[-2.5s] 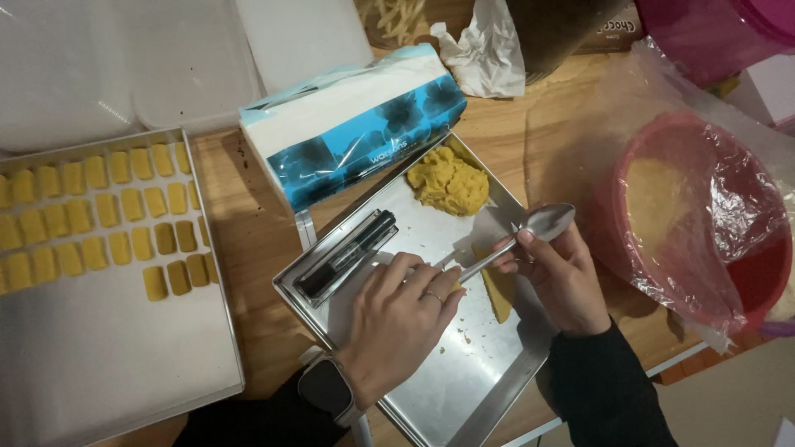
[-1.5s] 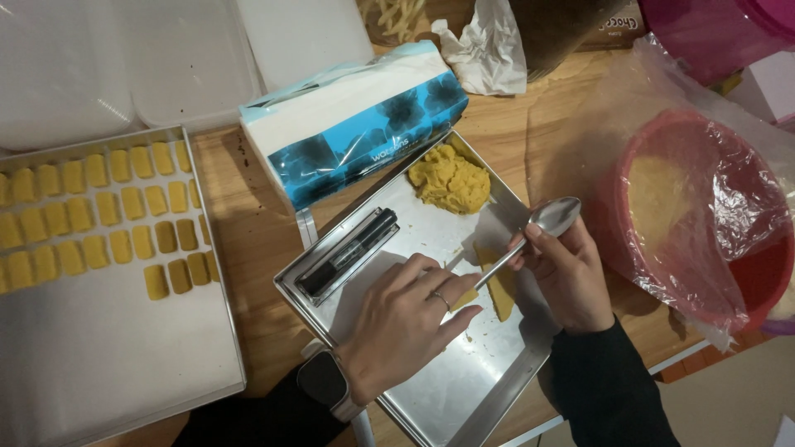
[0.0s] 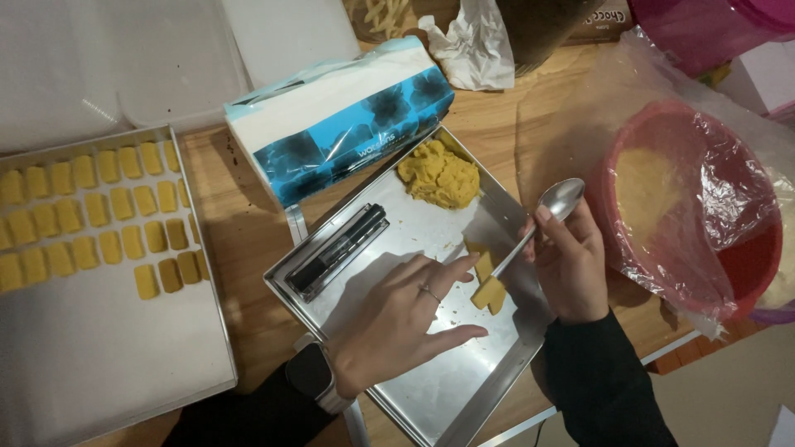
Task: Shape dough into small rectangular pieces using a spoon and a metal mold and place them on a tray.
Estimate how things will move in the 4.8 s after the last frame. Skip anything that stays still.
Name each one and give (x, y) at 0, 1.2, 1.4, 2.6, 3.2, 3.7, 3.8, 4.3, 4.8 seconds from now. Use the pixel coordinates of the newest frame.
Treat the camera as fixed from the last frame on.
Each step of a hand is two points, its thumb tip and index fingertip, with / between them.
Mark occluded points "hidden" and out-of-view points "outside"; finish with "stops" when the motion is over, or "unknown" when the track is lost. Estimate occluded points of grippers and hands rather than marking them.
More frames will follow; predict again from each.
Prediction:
metal spoon: (532, 232) (522, 236) (514, 235) (515, 239) (518, 237) (521, 232) (524, 231) (527, 225) (522, 220)
small rectangular dough piece: (487, 293) (469, 299) (469, 322) (449, 283) (446, 274) (447, 267) (449, 264) (452, 245) (449, 236)
left hand: (481, 335)/(475, 253) (482, 323)/(483, 265) (479, 348)/(497, 300) (464, 297)/(456, 265) (455, 292)/(450, 256) (456, 286)/(440, 226) (453, 284)/(443, 226) (467, 306)/(436, 230) (462, 302)/(436, 250)
right hand: (537, 213)/(547, 210) (524, 222)/(531, 218) (511, 233)/(518, 231) (524, 224)/(529, 218) (525, 225)/(523, 222) (530, 221)/(535, 211) (532, 220)/(537, 209) (536, 210)/(547, 204) (533, 210)/(543, 203)

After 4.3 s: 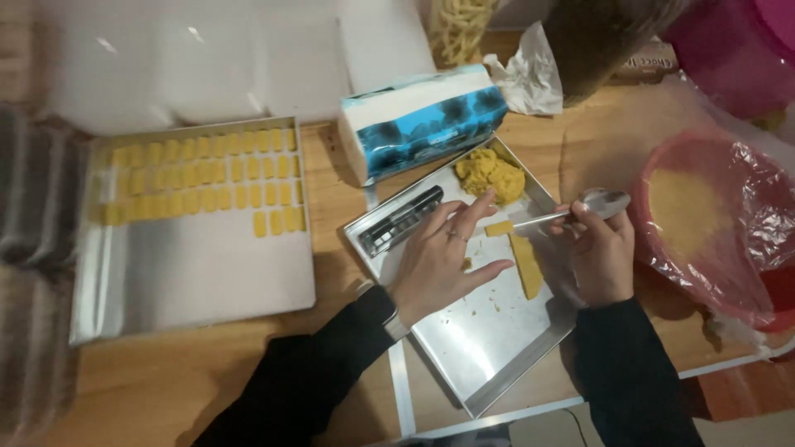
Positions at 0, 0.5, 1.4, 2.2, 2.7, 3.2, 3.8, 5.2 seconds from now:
metal spoon: (565, 215) (562, 216) (554, 216) (566, 216) (558, 222) (556, 221) (560, 218) (551, 231)
small rectangular dough piece: (498, 228) (496, 224) (490, 224) (501, 224) (496, 233) (494, 235) (496, 229) (489, 250)
left hand: (506, 262)/(488, 190) (503, 255)/(487, 207) (497, 245)/(496, 218) (494, 249)/(494, 224) (494, 247)/(493, 217) (495, 243)/(492, 220) (494, 248)/(497, 215) (500, 259)/(506, 230)
right hand: (574, 202)/(584, 198) (572, 207)/(581, 202) (569, 210)/(575, 198) (580, 211)/(585, 200) (574, 215)/(575, 205) (573, 216)/(572, 202) (578, 215)/(584, 203) (565, 221)/(565, 207)

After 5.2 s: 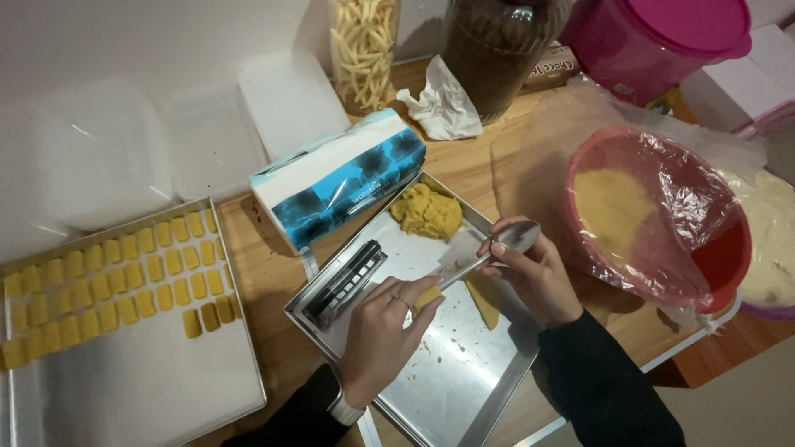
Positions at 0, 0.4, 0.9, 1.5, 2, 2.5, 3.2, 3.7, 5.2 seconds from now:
metal spoon: (484, 261) (485, 262) (483, 262) (482, 282) (478, 285) (495, 258) (493, 259) stops
small rectangular dough piece: (427, 296) (427, 299) (424, 302) (468, 356) (467, 364) (455, 317) (454, 318) (424, 293) (422, 297)
left hand: (440, 304)/(437, 274) (442, 305)/(440, 276) (451, 314)/(441, 265) (468, 383)/(484, 337) (468, 388)/(481, 350) (464, 351)/(466, 288) (464, 347)/(465, 287) (438, 303)/(429, 269) (436, 302)/(432, 272)
right hand: (495, 249)/(492, 233) (493, 251)/(490, 236) (493, 252)/(489, 236) (477, 266)/(469, 242) (474, 271)/(465, 251) (501, 240)/(504, 234) (500, 242)/(502, 236) (499, 245)/(498, 228) (498, 243)/(496, 233)

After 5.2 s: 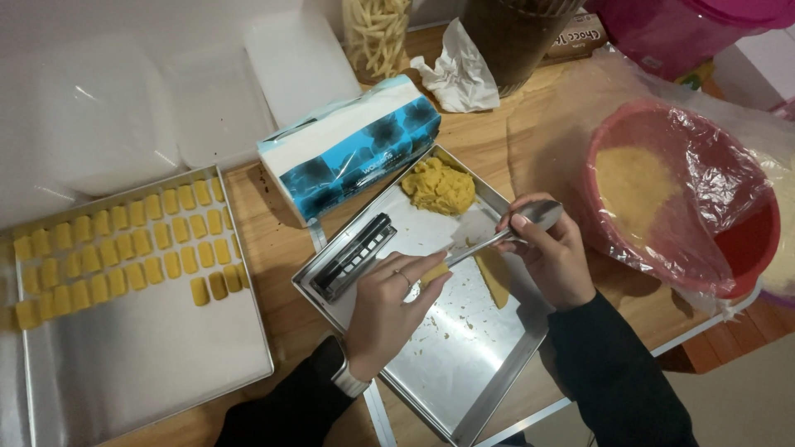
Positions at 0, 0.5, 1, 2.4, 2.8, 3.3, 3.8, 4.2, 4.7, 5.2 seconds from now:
metal spoon: (503, 236) (515, 232) (530, 227) stops
small rectangular dough piece: (434, 273) (434, 273) (420, 262) hidden (171, 303) stops
left hand: (448, 279)/(445, 248) (448, 281)/(445, 249) (443, 270)/(428, 237) (141, 297)/(135, 288) (163, 295)/(166, 290) (161, 293)/(163, 290) (161, 295)/(168, 288) (161, 295)/(166, 286) (162, 296)/(159, 280) (162, 296)/(160, 280)
right hand: (515, 221)/(513, 210) (530, 214)/(530, 203) (548, 200)/(548, 189) (544, 207)/(543, 199) stops

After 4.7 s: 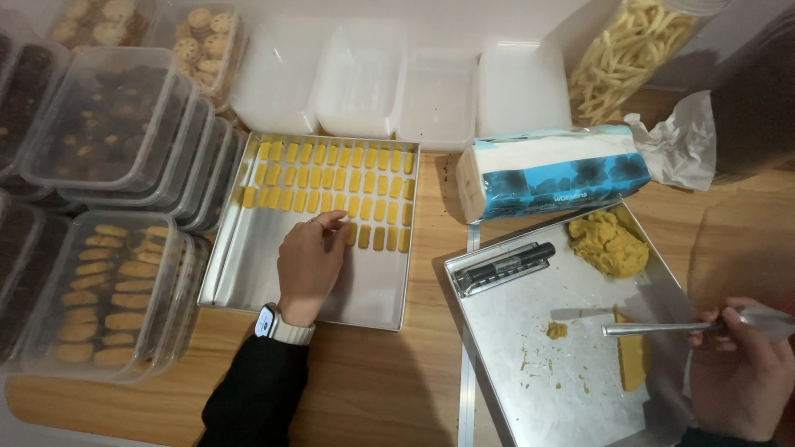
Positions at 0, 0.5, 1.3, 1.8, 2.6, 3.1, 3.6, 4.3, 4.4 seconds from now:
metal spoon: (701, 327) (700, 326) (703, 324) (692, 327) (517, 403) (514, 381) (516, 388) (502, 385) (497, 385)
metal mold with black handle: (504, 268) (504, 268) (504, 268) (504, 268) (504, 268) (504, 268) (502, 264) (654, 361) (646, 366)
left hand: (346, 227)/(345, 215) (346, 227)/(346, 215) (341, 228)/(337, 216) (448, 301)/(449, 305) (492, 365)/(512, 363) (466, 328)/(477, 348) (476, 342)/(491, 360) (460, 338)/(471, 352) (458, 338)/(466, 353)
right hand: (728, 315)/(731, 308) (728, 314)/(730, 308) (734, 314)/(749, 309) (726, 319)/(736, 299) outside/(544, 433) (581, 313)/(567, 280) (509, 282)/(500, 255) (693, 374)/(700, 339) (686, 378)/(692, 342)

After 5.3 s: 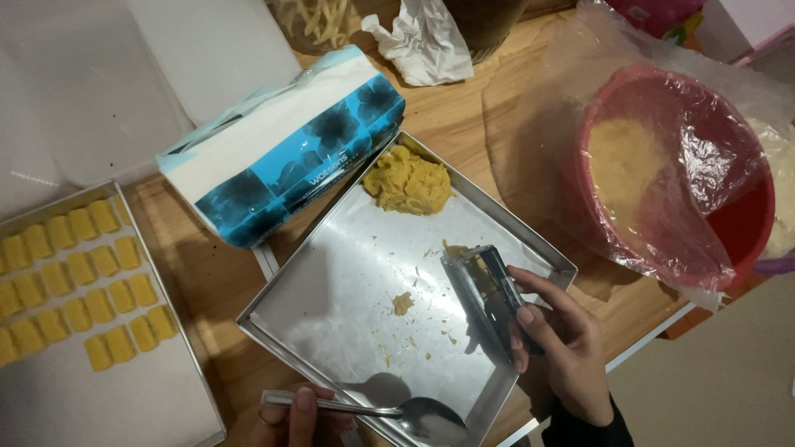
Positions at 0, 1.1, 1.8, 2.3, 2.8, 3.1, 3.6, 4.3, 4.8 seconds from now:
metal spoon: (366, 411) (360, 430) (305, 433) (285, 433) (266, 422) (302, 412) (322, 407) (329, 417) (372, 446)
metal mold with black handle: (491, 302) (596, 368) outside outside outside (668, 436) (675, 380) (432, 188) (419, 179)
square metal tray with dough lump: (409, 300) (409, 300) (409, 300) (418, 315) (428, 331) (429, 339) (430, 371) (420, 354) (403, 342)
left hand: (301, 394)/(327, 391) (284, 409)/(314, 407) (210, 428)/(240, 424) (185, 433)/(220, 426) (168, 425)/(212, 416) (217, 402)/(253, 398) (245, 386)/(273, 390) (255, 387)/(283, 395) (309, 405)/(334, 415)
right hand: (521, 310)/(509, 273) (509, 409)/(561, 410) outside outside outside (586, 444)/(598, 417) (600, 384)/(581, 352) (416, 238)/(419, 218) (411, 237)/(419, 217)

